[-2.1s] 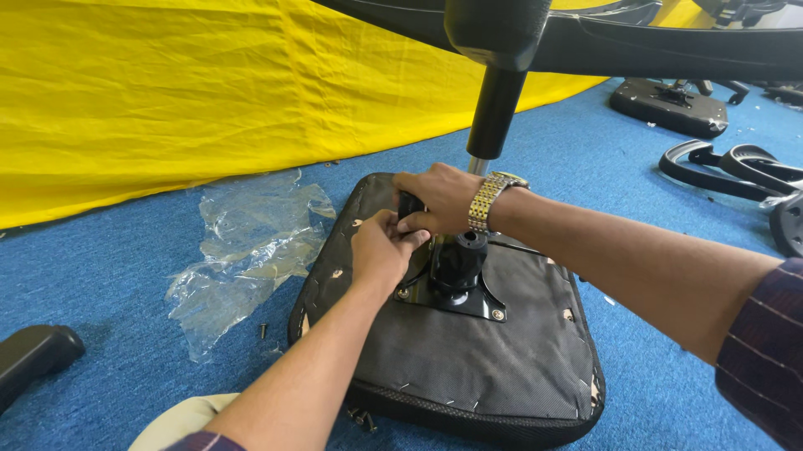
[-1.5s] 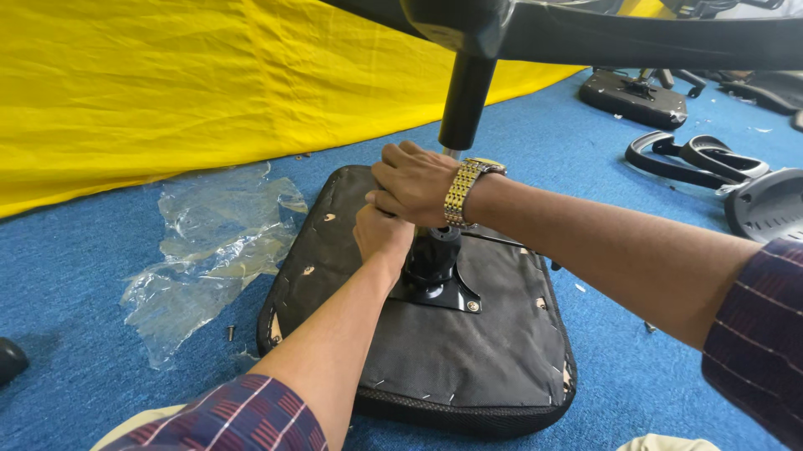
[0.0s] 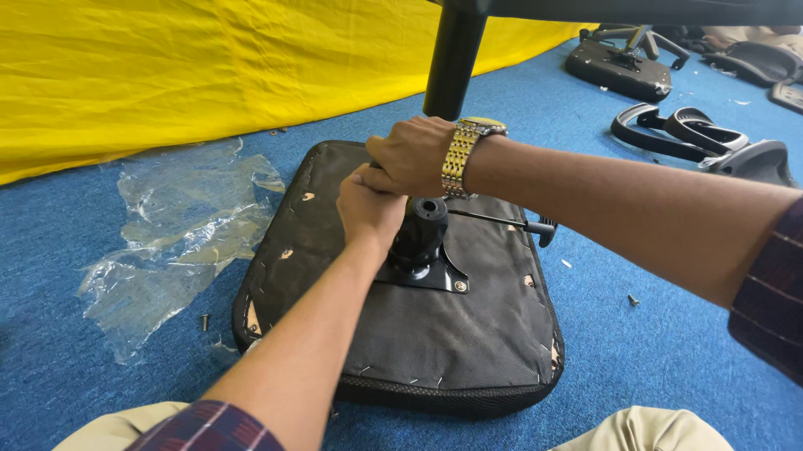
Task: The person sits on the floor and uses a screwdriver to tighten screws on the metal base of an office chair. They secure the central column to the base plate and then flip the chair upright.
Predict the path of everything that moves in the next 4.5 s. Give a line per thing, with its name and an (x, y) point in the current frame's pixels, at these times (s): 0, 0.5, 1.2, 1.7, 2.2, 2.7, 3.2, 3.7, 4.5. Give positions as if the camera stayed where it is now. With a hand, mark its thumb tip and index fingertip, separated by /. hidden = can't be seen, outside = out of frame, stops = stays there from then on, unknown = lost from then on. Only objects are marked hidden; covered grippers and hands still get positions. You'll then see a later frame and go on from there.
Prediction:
left hand: (409, 180)/(394, 185) (417, 167)/(400, 180) (401, 171)/(376, 172) (400, 184)/(389, 188) (408, 169)/(393, 170) (410, 194)/(403, 190) (403, 160)/(379, 160) (404, 181)/(390, 173) (401, 192)/(396, 190)
right hand: (354, 178)/(398, 169) (361, 170)/(414, 181) (343, 167)/(371, 160) (338, 169)/(365, 160) (357, 163)/(385, 162) (349, 165)/(377, 163) (350, 159)/(377, 160) (347, 160)/(371, 153) (348, 158)/(376, 163)

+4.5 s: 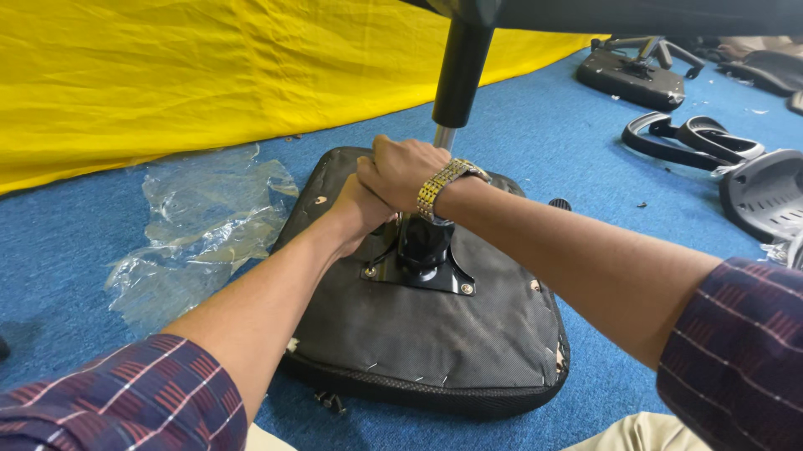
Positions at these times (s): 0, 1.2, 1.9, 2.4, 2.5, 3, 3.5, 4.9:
left hand: (412, 195)/(407, 193) (407, 171)/(394, 167) (419, 195)/(413, 187) (419, 180)/(403, 177) (416, 183)/(407, 182) (415, 206)/(413, 199) (414, 187)/(400, 181) (410, 203)/(408, 196)
right hand: (363, 162)/(389, 167) (367, 155)/(389, 162) (367, 155)/(389, 164) (368, 158)/(396, 159) (365, 167)/(389, 163) (367, 177)/(388, 170) (359, 166)/(393, 164) (366, 181)/(378, 161)

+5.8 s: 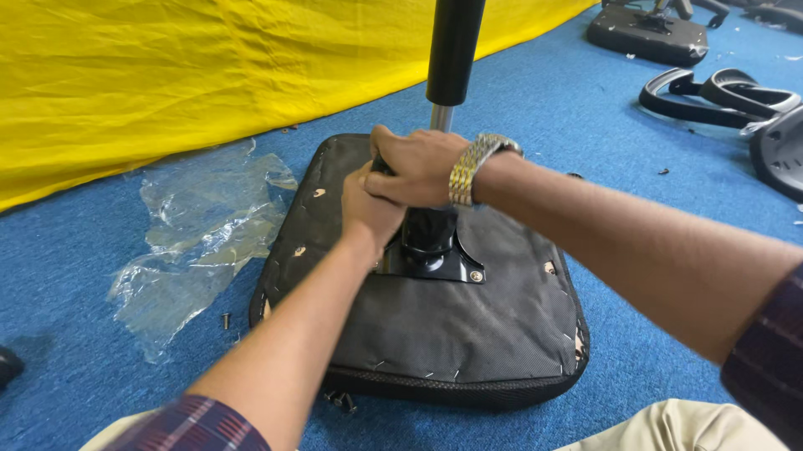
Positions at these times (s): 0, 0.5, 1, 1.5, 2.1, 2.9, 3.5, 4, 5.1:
black-handled screwdriver: (380, 182) (374, 172) (375, 182) (374, 174) (379, 212) (382, 214) hidden hidden hidden
left hand: (411, 180)/(403, 176) (407, 168)/(376, 165) (406, 184)/(402, 187) (400, 164)/(386, 170) (409, 171)/(406, 182) (423, 185)/(414, 184) (423, 183)/(414, 176) (416, 181)/(406, 172) (414, 174)/(403, 172)
right hand: (367, 177)/(394, 157) (357, 171)/(379, 149) (348, 172)/(388, 159) (349, 165)/(387, 154) (350, 157)/(392, 158) (359, 156)/(410, 178) (354, 166)/(393, 162) (350, 143)/(385, 148) (347, 153)/(389, 159)

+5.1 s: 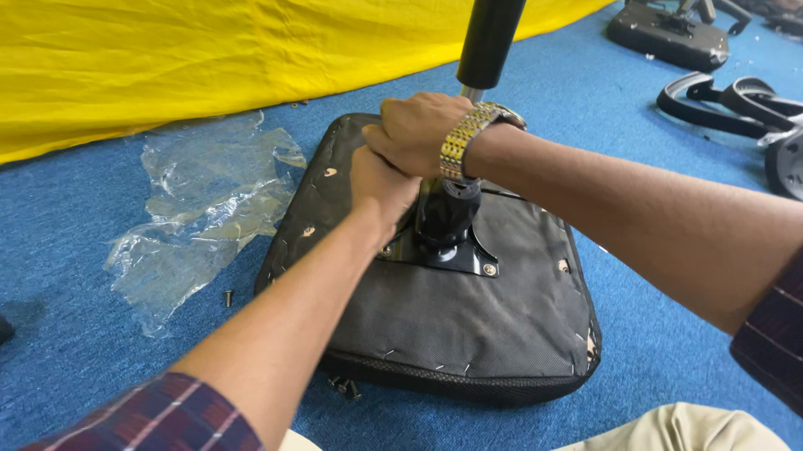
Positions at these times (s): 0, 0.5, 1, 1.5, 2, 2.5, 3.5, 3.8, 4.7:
black-handled screwdriver: hidden hidden (391, 197) (391, 179) (390, 162) (389, 145) (394, 153) (395, 155) (444, 138)
left hand: (428, 155)/(416, 153) (428, 164)/(414, 148) (428, 162)/(423, 154) (421, 131)/(387, 123) (432, 157)/(426, 161) (426, 148)/(411, 151) (431, 165)/(423, 172) (420, 168)/(420, 168) (240, 267)/(244, 255)
right hand: (363, 128)/(404, 138) (368, 125)/(403, 141) (365, 125)/(400, 132) (364, 122)/(398, 118) (373, 124)/(410, 128) (365, 141)/(399, 132) (379, 132)/(419, 139) (377, 145)/(409, 128) (437, 117)/(461, 113)

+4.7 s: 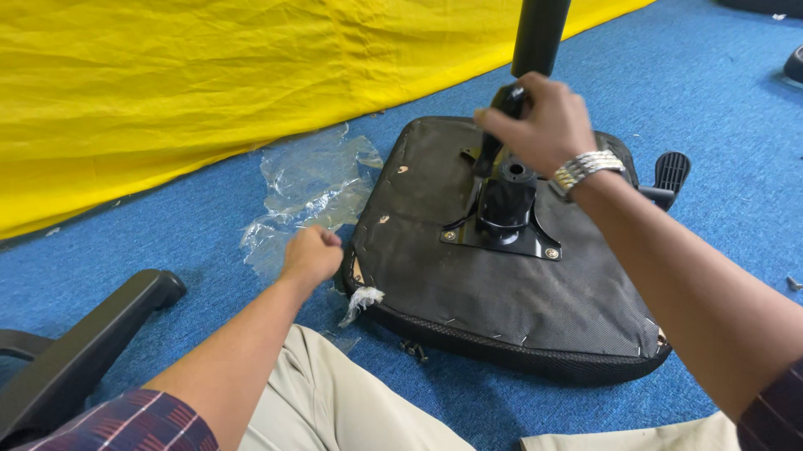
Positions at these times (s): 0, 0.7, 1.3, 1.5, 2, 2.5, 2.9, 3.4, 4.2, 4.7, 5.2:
black-handled screwdriver: (494, 135) (514, 264) (494, 276) (541, 304) stops
single dark screw: (322, 276) (322, 276) hidden hidden hidden hidden (354, 268) hidden hidden hidden hidden
bunch of screws: (414, 351) (414, 351) (414, 351) (414, 351) (417, 361) (421, 371) (442, 362) (473, 349) (715, 324) (716, 320) (717, 315)
left hand: (331, 254)/(334, 245) (331, 336)/(323, 333) (326, 292)/(334, 276) (336, 313)/(342, 288) (341, 303)/(339, 294) (329, 288)/(330, 280) (360, 272)/(356, 267) (438, 289)/(436, 281) (543, 352)/(532, 316) (485, 356)/(469, 305) (486, 362)/(471, 306)
right hand: (486, 117)/(512, 112) (488, 286)/(507, 267) (465, 292)/(482, 260) (453, 302)/(462, 280) (411, 381)/(402, 347) (442, 388)/(427, 370) (417, 388)/(406, 365) (473, 328)/(464, 335) (699, 298)/(686, 305) (708, 327)/(704, 318) (588, 291)/(600, 277)

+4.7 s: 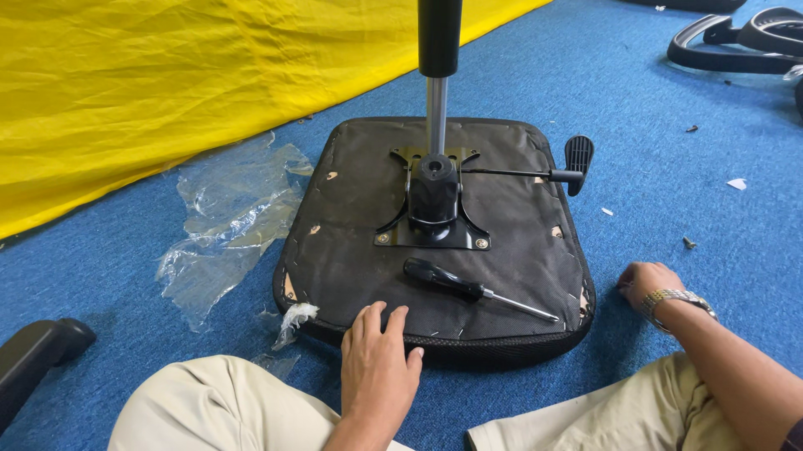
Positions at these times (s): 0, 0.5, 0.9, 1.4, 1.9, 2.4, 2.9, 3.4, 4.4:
black-handled screwdriver: (468, 288) (468, 288) (513, 270) (594, 238) (570, 239) (524, 270) (626, 176) (536, 144) (592, 235)
black office chair seat with column and base: (433, 223) (433, 223) (433, 223) (433, 223) (429, 219) (421, 217) (414, 205) (405, 203) (418, 218)
left hand: (420, 352)/(400, 303) (421, 358)/(402, 304) (415, 360)/(398, 307) (398, 325)/(319, 320) (393, 315)/(311, 312) (330, 283)/(278, 255) (399, 286)/(306, 294) (385, 280)/(296, 286) (351, 310)/(290, 321)
right hand: (626, 291)/(622, 284) (512, 274)/(523, 259) (518, 284)/(523, 271) (571, 243)/(583, 257) (552, 253)/(576, 270) (513, 285)/(536, 298) (595, 175)/(595, 182) (518, 152)/(532, 154) (566, 240)/(594, 249)

